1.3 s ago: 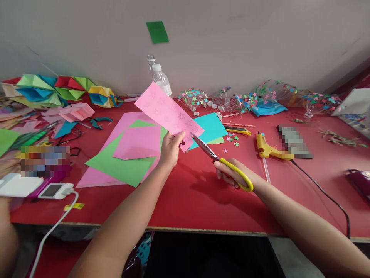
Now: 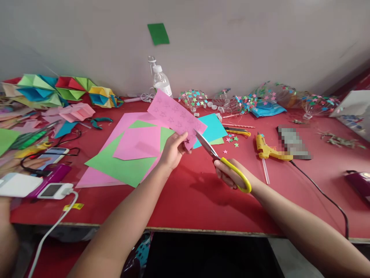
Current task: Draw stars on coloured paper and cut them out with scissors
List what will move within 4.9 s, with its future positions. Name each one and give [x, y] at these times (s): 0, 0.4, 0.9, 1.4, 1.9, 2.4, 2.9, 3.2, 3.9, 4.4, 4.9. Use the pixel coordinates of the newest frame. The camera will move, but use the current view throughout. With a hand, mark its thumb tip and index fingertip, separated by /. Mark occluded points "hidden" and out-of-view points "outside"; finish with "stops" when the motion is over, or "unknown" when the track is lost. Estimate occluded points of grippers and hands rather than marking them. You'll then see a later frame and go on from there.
pink paper strip with drawn stars: [176, 117] [188, 97] [195, 97] [202, 102] [199, 102] [201, 102] [201, 103] [201, 103] [199, 104] [193, 106] [174, 110]

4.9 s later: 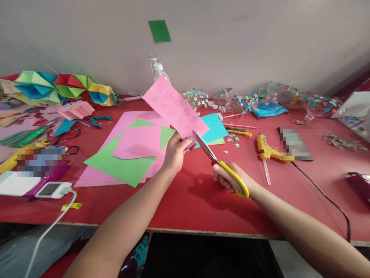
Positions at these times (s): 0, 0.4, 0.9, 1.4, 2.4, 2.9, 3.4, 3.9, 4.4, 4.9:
pink paper strip with drawn stars: [175, 109] [175, 113] [175, 111] [176, 110] [187, 99] [192, 97] [204, 100] [209, 98] [221, 124] [222, 123]
left hand: [194, 138]/[190, 139] [196, 138]/[192, 140] [195, 138]/[191, 140] [195, 139]/[190, 140] [194, 137]/[188, 139] [193, 136]/[186, 139] [192, 134]/[186, 135] stops

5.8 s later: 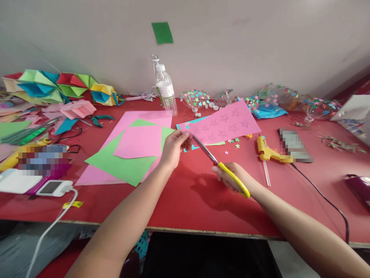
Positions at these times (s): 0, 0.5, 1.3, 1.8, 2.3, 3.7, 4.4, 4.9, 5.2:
pink paper strip with drawn stars: [223, 124] [222, 130] [223, 135] [222, 131] [220, 112] [214, 111] [214, 112] [216, 111] [220, 112]

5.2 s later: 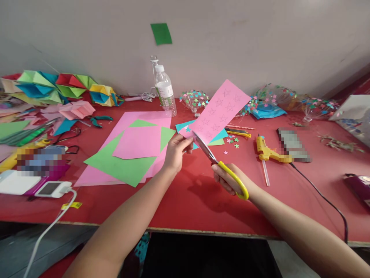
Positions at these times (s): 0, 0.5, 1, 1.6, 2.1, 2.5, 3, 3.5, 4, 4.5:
pink paper strip with drawn stars: [219, 112] [223, 150] [223, 150] [212, 150] stops

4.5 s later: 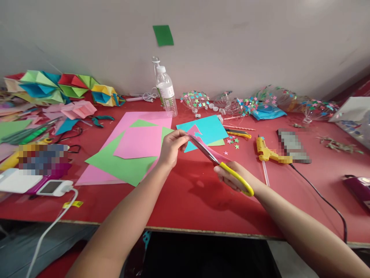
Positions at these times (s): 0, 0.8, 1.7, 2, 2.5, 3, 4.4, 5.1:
pink paper strip with drawn stars: [210, 151] [221, 149] [223, 134] [222, 133] [222, 134] [219, 151] [187, 164] [188, 165]
left hand: [189, 137]/[188, 141] [192, 138]/[190, 141] [193, 139]/[194, 140] [193, 139]/[193, 140] [194, 140]/[195, 140] [189, 138]/[188, 141] [182, 136]/[181, 142] [187, 140]/[186, 146]
right hand: [209, 167]/[223, 180] [213, 166]/[220, 182] [208, 166]/[219, 182] [209, 166]/[220, 183] [207, 167]/[220, 182] [210, 167]/[218, 183] [211, 173]/[217, 189] [210, 168]/[222, 184]

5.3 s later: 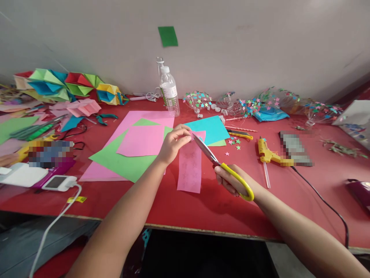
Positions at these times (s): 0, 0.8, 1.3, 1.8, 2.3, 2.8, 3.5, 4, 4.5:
pink paper strip with drawn stars: [190, 162] [187, 161] [186, 161] [186, 162] [182, 164] [181, 165] [180, 165] [184, 161] [191, 162]

